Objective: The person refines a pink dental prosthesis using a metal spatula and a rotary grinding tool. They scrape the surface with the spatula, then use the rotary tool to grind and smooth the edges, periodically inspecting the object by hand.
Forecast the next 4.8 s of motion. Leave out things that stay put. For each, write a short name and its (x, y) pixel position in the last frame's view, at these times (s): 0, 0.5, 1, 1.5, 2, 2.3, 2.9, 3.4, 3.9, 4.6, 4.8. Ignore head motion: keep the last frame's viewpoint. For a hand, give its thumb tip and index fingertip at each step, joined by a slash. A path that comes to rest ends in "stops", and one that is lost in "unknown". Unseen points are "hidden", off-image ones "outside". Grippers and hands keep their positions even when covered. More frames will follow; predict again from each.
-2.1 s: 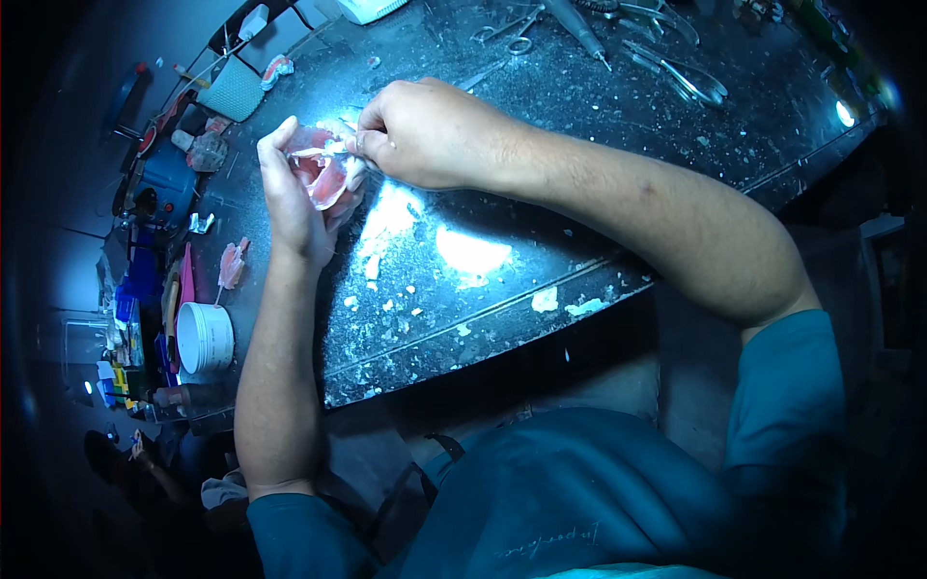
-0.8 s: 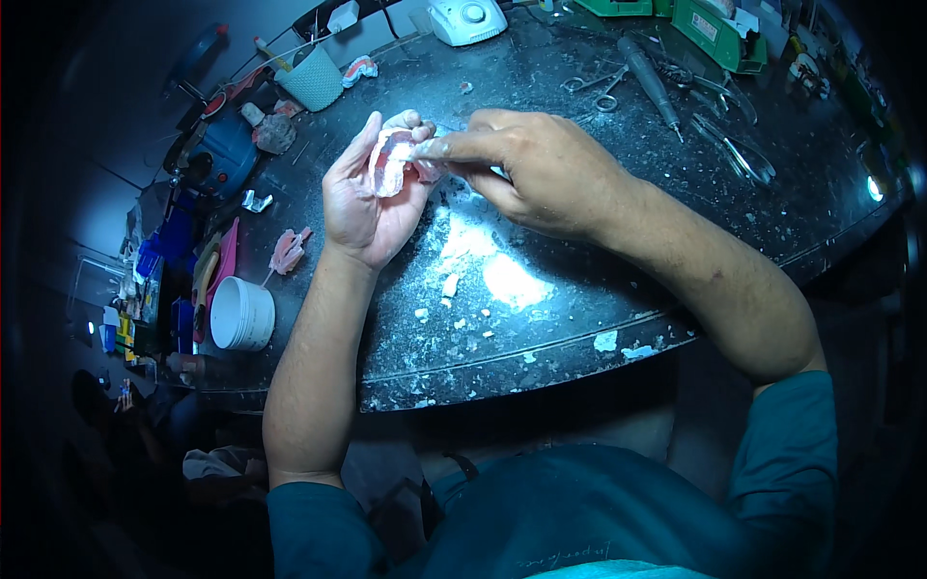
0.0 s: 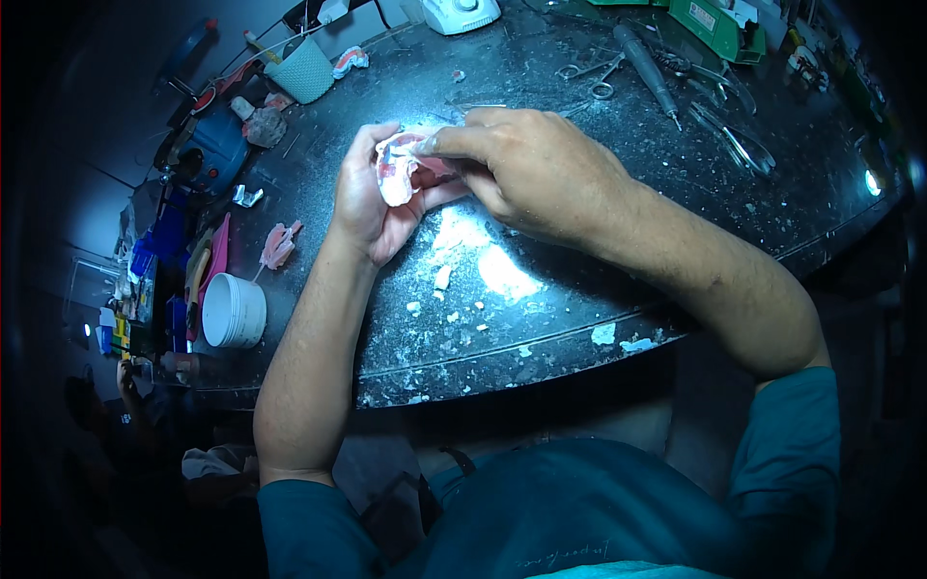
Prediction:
pink dental prosthesis: (401, 165) (407, 174) (406, 170) (406, 174) (406, 172) (405, 171) (412, 175) (419, 175) (411, 169) (421, 170) (434, 171)
metal spatula with brown handle: (433, 159) (420, 165) (417, 166) (449, 147) (443, 150) (439, 151) (431, 155) (437, 155) (450, 149) (468, 141) (451, 153)
left hand: (387, 128)/(440, 133) (393, 128)/(442, 130) (392, 127)/(440, 127) (400, 126)/(441, 130) (394, 128)/(436, 130) (391, 126)/(432, 130) (400, 127)/(439, 132) (411, 130)/(452, 141) (406, 134)/(449, 131) (406, 125)/(454, 126) (421, 122)/(480, 130)
right hand: (459, 171)/(438, 150) (466, 170)/(436, 155) (439, 179)/(427, 165) (455, 174)/(445, 142) (467, 177)/(449, 167) (455, 174)/(447, 162) (464, 167)/(454, 149) (471, 169)/(464, 144) (456, 186)/(458, 168) (469, 157)/(458, 128) (491, 167)/(473, 138)

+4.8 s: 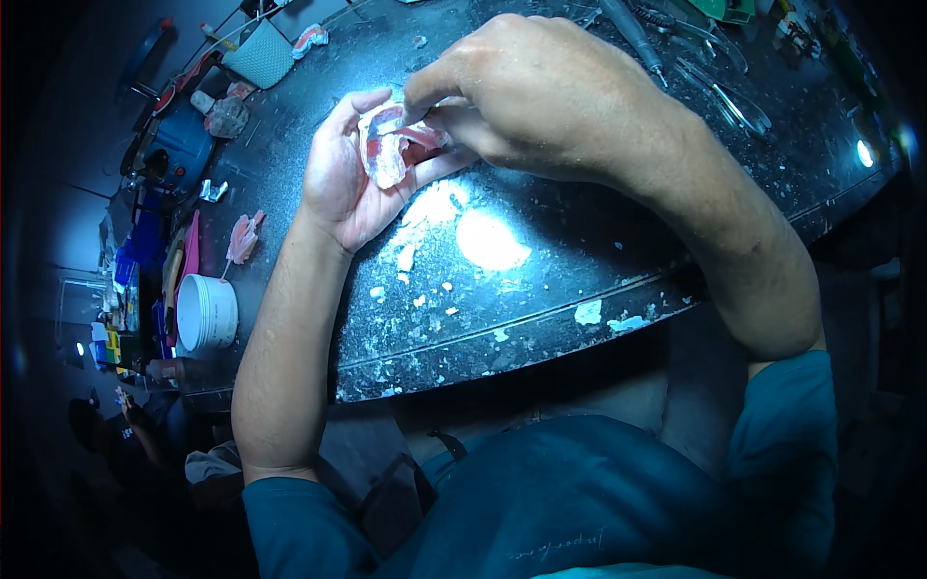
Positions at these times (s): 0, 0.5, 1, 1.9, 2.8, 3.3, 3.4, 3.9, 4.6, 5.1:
pink dental prosthesis: (390, 143) (378, 143) (367, 146) (371, 136) (359, 152) (350, 156) (350, 156) (358, 150) (365, 159) (358, 151)
metal spatula with brown handle: (406, 122) (412, 119) (400, 118) (411, 109) (388, 132) (388, 139) (390, 140) (397, 125) (398, 141) (395, 126)
left hand: (372, 92)/(438, 94) (365, 91)/(433, 108) (364, 98)/(408, 112) (367, 97)/(402, 112) (360, 106)/(398, 139) (364, 113)/(413, 150) (362, 111)/(410, 146) (359, 103)/(406, 132) (370, 111)/(405, 154) (360, 98)/(390, 140)
right hand: (451, 133)/(430, 103) (447, 126)/(428, 107) (453, 111)/(432, 96) (425, 108)/(408, 100) (425, 157)/(441, 123) (401, 136)/(410, 151) (404, 135)/(413, 150) (434, 123)/(434, 113) (417, 143)/(428, 145) (429, 122)/(436, 120)

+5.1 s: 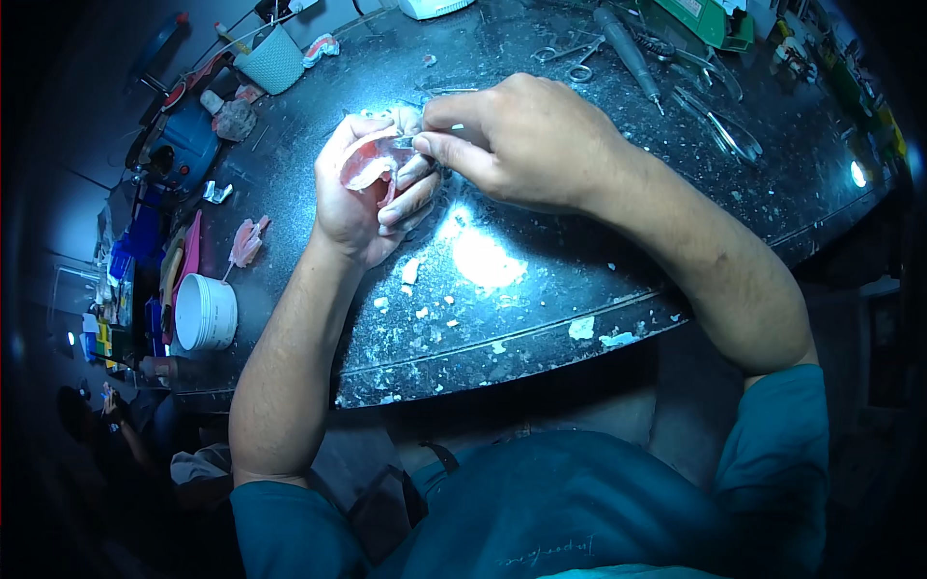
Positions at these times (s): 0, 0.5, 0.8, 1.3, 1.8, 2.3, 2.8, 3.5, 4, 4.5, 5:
pink dental prosthesis: (371, 164) (367, 163) (372, 162) (381, 161) (384, 150) (387, 157) (374, 155) (389, 165) (384, 156) (377, 173) (386, 176)
metal spatula with brown handle: (407, 142) (409, 137) (410, 142) (414, 152) (417, 130) (422, 143) (413, 140) (423, 151) (420, 125) (404, 151) (416, 164)
left hand: (375, 112)/(403, 155) (369, 115)/(408, 150) (383, 117)/(400, 166) (394, 121)/(417, 161) (380, 110)/(407, 157) (395, 120)/(411, 166) (381, 115)/(418, 153) (395, 124)/(420, 164) (357, 112)/(415, 119) (388, 109)/(426, 138) (409, 126)/(419, 155)
right hand: (440, 140)/(445, 138) (437, 145)/(444, 128) (449, 153)/(448, 132) (442, 149)/(451, 151) (451, 140)/(461, 130) (453, 154)/(458, 141) (442, 146)/(452, 138) (449, 162)/(455, 151) (448, 124)/(444, 127) (451, 155)/(421, 139) (466, 158)/(434, 135)

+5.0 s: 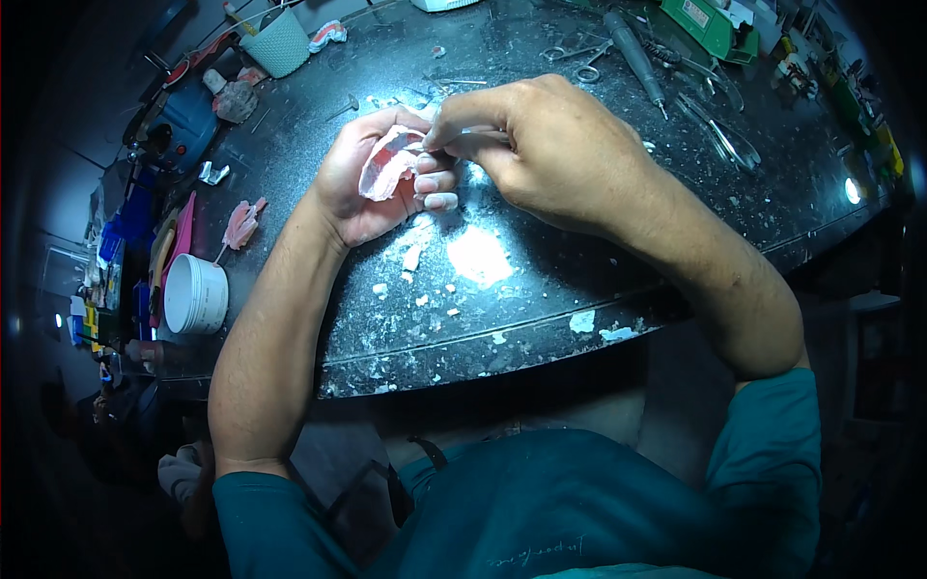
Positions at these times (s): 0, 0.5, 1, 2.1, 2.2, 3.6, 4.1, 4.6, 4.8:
pink dental prosthesis: (391, 162) (394, 154) (395, 154) (392, 173) (394, 173) (367, 132) (355, 102) (351, 138) (359, 141)
metal spatula with brown handle: (423, 152) (420, 144) (428, 130) (434, 139) (437, 141) (447, 64) (431, 108) (463, 150) (464, 154)
left hand: (417, 114)/(427, 143) (406, 107)/(446, 125) (396, 107)/(444, 116) (400, 118)/(448, 138) (402, 119)/(446, 138) (337, 68)/(425, 66) (315, 74)/(368, 64) (312, 65)/(374, 125) (325, 71)/(383, 125)
right hand: (473, 149)/(442, 125) (445, 158)/(435, 137) (473, 130)/(451, 122) (441, 183)/(447, 165) (444, 180)/(449, 161) (460, 78)/(449, 62) (446, 124)/(412, 101) (440, 159)/(422, 147) (445, 158)/(426, 148)

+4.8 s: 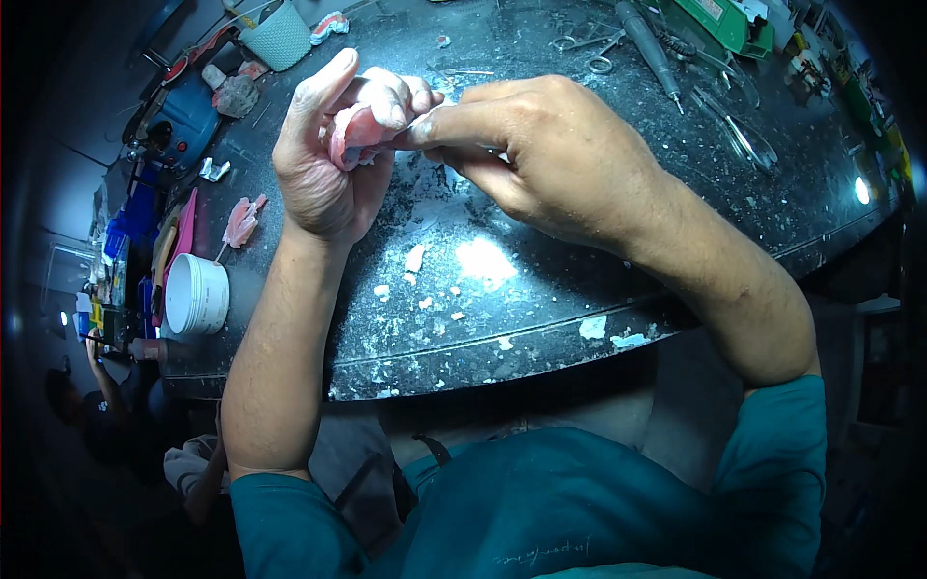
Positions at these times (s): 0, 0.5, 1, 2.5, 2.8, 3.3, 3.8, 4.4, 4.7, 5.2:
pink dental prosthesis: (358, 136) (391, 133) (380, 114) (388, 111) (398, 121) (405, 121) (398, 117) (397, 133) (396, 140) (389, 131)
metal spatula with brown handle: (471, 148) (437, 147) (405, 147) (414, 142) (458, 147) (418, 153) (413, 150) (447, 150) (432, 160) (415, 151)
left hand: (321, 62)/(383, 119) (378, 67)/(397, 108) (349, 56)/(374, 86) (363, 62)/(391, 85) (371, 65)/(403, 83) (384, 68)/(409, 89) (373, 67)/(396, 82) (379, 65)/(396, 117) (384, 67)/(397, 125) (379, 70)/(396, 112)
right hand: (451, 152)/(431, 142) (457, 170)/(447, 157) (433, 154)/(415, 144) (443, 149)/(430, 139) (464, 150)/(444, 130) (457, 160)/(447, 149) (451, 157)/(440, 150) (462, 152)/(441, 132) (462, 157)/(438, 138) (451, 171)/(414, 149)

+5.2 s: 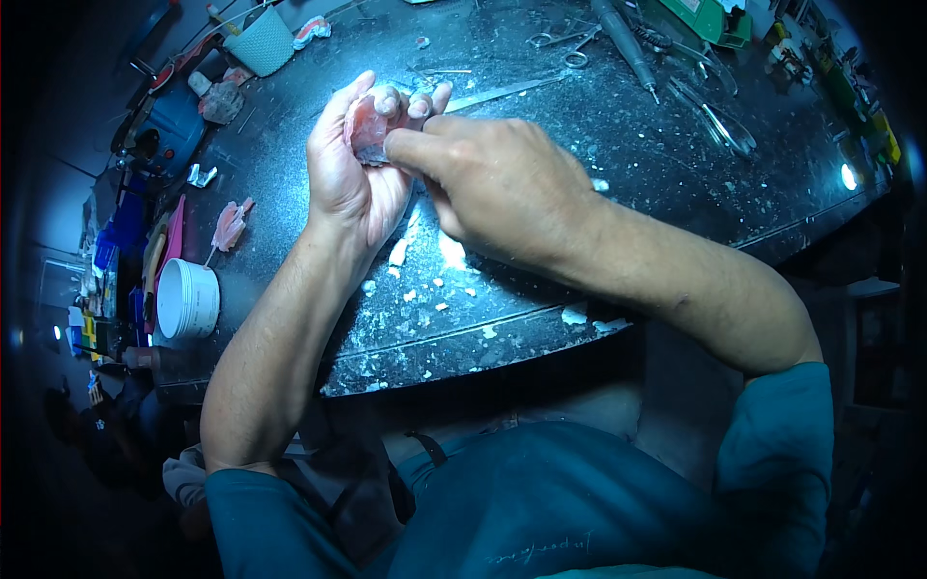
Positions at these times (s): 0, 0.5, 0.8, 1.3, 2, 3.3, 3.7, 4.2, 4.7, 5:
pink dental prosthesis: (371, 130) (361, 112) (364, 127) (377, 132) (373, 119) (385, 102) (386, 100) (407, 129) (414, 142) (412, 142)
metal spatula with brown handle: (396, 148) (379, 140) (416, 140) (410, 157) (395, 151) (527, 114) (527, 114) hidden hidden hidden
gray rotary grinding tool: (626, 45) (626, 45) (626, 45) (626, 45) (626, 45) (616, 40) outside (548, 92) (537, 98) (537, 99)
left hand: (360, 71)/(377, 111) (330, 61)/(361, 87) (336, 64)/(363, 102) (357, 68)/(382, 109) (350, 66)/(373, 90) (357, 65)/(435, 68) (356, 61)/(436, 110) (390, 81)/(445, 141) (404, 85)/(456, 149) (403, 88)/(454, 151)
right hand: (432, 166)/(396, 147) (418, 153)/(396, 135) (428, 144)/(410, 127) (440, 156)/(415, 144) (424, 155)/(409, 149) (585, 22)/(613, 50) (540, 3)/outside (448, 122)/(442, 86) (449, 129)/(445, 96) (442, 127)/(444, 98)

